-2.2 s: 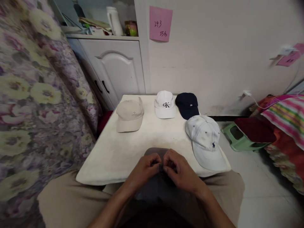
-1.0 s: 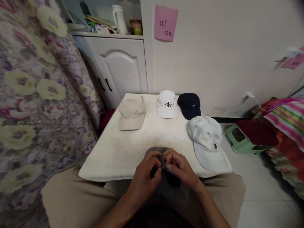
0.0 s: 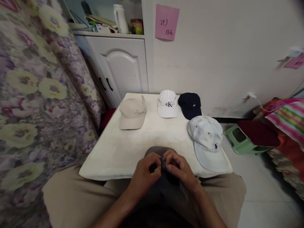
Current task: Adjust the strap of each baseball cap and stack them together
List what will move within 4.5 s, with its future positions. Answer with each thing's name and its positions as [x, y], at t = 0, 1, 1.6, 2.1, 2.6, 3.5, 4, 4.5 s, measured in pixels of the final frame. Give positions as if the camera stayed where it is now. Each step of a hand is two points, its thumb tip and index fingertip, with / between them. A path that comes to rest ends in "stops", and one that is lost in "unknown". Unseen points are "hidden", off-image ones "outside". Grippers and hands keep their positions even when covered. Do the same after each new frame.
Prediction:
gray baseball cap with Always lettering: [163, 182] [162, 180] [162, 180] [163, 181] [160, 175] [160, 147] [160, 152] [163, 154]
left hand: [158, 168]/[159, 171] [163, 164]/[160, 164] [161, 164]/[161, 159] [161, 169]/[160, 164] [150, 152]/[147, 148] [151, 123]/[149, 120] [151, 139]/[151, 136] [149, 156]/[155, 149]
right hand: [167, 167]/[168, 167] [166, 164]/[168, 166] [168, 160]/[170, 164] [169, 157]/[171, 161] [181, 175]/[172, 165] [177, 127]/[177, 125] [177, 134]/[174, 133] [180, 133]/[177, 132]

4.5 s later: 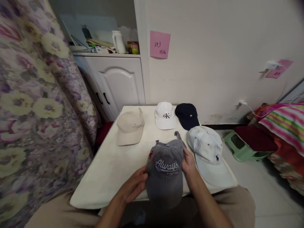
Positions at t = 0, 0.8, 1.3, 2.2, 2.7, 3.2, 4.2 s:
gray baseball cap with Always lettering: [166, 171] [161, 176] [135, 108] [129, 127] [127, 127] [128, 128] [126, 130]
left hand: [151, 175]/[157, 166] [144, 199]/[149, 178] [120, 113]/[122, 103] [119, 139]/[119, 132] [113, 135]/[115, 134] [118, 143]/[116, 142] [118, 145]/[116, 140]
right hand: [181, 146]/[178, 145] [179, 148]/[177, 148] [176, 148]/[175, 145] [175, 148]/[175, 145] stops

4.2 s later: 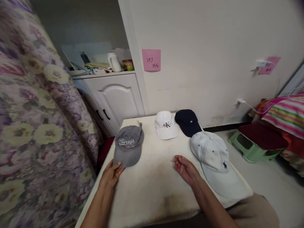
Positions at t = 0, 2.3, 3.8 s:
pale blue Polo baseball cap: [213, 160] [163, 157] outside
left hand: [122, 162]/[120, 156] [150, 153]/[153, 150] unknown
right hand: [179, 159]/[179, 156] [191, 183]/[191, 189] [192, 193]/[196, 208]

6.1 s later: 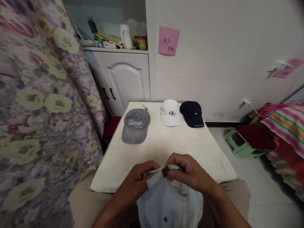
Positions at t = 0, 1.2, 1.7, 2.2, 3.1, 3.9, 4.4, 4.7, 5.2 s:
pale blue Polo baseball cap: [169, 199] [174, 183] [172, 189] [173, 197] [179, 179] [166, 157] [167, 158] [166, 161] [168, 156]
left hand: [163, 176]/[164, 180] [169, 157]/[168, 162] [170, 164]/[168, 168] [165, 173]/[163, 179] [158, 150]/[161, 150] [156, 132]/[156, 132] unknown
right hand: [167, 176]/[167, 174] [181, 147]/[179, 149] [172, 159]/[173, 160] [173, 155]/[176, 157] [205, 150]/[200, 139] [185, 140]/[185, 131] [183, 146]/[181, 143] [182, 149]/[179, 147] [181, 154]/[178, 151]

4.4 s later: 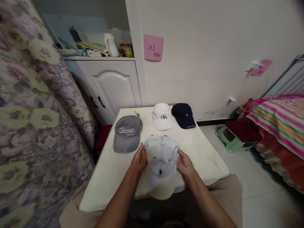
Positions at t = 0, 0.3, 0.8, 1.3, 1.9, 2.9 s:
pale blue Polo baseball cap: [161, 165] [161, 167] [162, 162] [158, 148] [125, 129] [125, 132]
right hand: [177, 149]/[175, 146] [176, 153]/[173, 151] [175, 158]/[172, 155] [173, 160]/[171, 158] [171, 162]/[170, 160] [166, 161]/[164, 159]

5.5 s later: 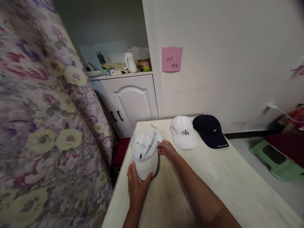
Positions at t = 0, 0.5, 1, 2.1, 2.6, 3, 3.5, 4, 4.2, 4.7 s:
pale blue Polo baseball cap: [145, 152] [147, 151] [147, 151] [153, 158] stops
white CK baseball cap: [184, 132] [184, 132] [184, 131] [198, 195] [211, 223] outside outside outside outside outside
left hand: [149, 171]/[134, 161] [146, 169]/[133, 162] [143, 168]/[132, 162] [171, 184]/[177, 183] [176, 186]/[174, 190] [192, 204]/[189, 207] outside outside outside outside

